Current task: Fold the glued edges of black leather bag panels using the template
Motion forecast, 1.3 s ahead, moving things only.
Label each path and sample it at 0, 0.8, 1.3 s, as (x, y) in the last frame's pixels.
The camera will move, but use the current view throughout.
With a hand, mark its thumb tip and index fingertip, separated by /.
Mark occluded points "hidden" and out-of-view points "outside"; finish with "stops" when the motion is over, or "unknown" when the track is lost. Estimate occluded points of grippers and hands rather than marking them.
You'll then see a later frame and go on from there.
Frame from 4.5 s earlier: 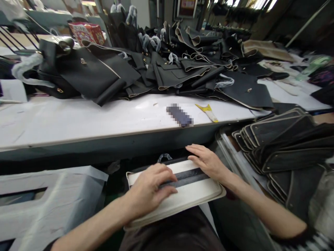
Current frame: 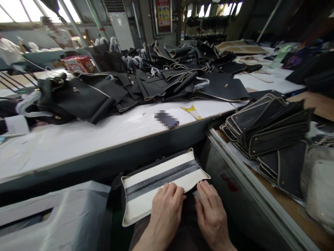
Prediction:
left hand: (180, 196)/(183, 197) (166, 203)/(168, 204) (159, 199)/(161, 205)
right hand: (198, 198)/(197, 185) (182, 203)/(181, 190) (180, 206)/(172, 197)

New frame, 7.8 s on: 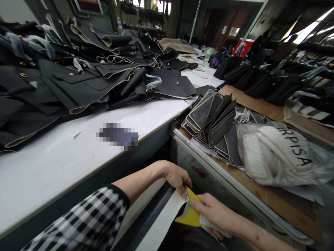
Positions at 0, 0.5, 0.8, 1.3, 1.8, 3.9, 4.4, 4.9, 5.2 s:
black leather bag with white striped base panel: (152, 217) (169, 185) (170, 185) (146, 228) (150, 233) (157, 203) (159, 202) (154, 206) (155, 208)
yellow forked template tool with taped handle: (195, 213) (190, 195) (186, 205) (179, 224) (176, 236) hidden hidden (162, 160) (178, 172)
left hand: (185, 201)/(192, 191) (181, 208)/(188, 199) (177, 206)/(187, 197) (183, 192)/(181, 185) (183, 198)/(182, 191) (158, 171)/(159, 164) (164, 184)/(165, 166) (164, 183)/(164, 166) (164, 178)/(159, 163)

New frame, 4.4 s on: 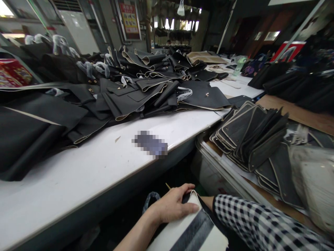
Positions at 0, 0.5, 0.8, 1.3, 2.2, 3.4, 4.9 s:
black leather bag with white striped base panel: (191, 231) (186, 235) (186, 237) (189, 232) (191, 235) outside outside
yellow forked template tool with taped handle: hidden (190, 177) (212, 197) (201, 186) (202, 187) (207, 208) (134, 235)
left hand: (198, 210)/(196, 186) (198, 209)/(195, 186) (198, 202)/(187, 179) (198, 199)/(194, 182) (194, 195)/(192, 197) (190, 195)/(192, 191) (117, 250)/(122, 243)

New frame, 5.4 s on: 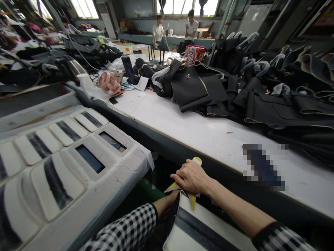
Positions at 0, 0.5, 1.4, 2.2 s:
yellow forked template tool with taped handle: (188, 185) (187, 186) (189, 190) (196, 194)
right hand: (171, 175)/(183, 181) (171, 180)/(181, 183) (173, 180)/(183, 186) (177, 186)/(186, 193)

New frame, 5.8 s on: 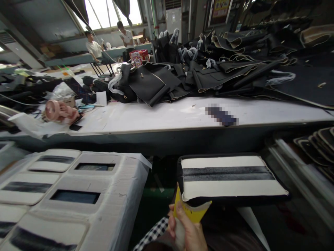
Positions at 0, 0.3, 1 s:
right hand: (179, 203)/(171, 208) (182, 202)/(170, 209) (182, 201)/(173, 216)

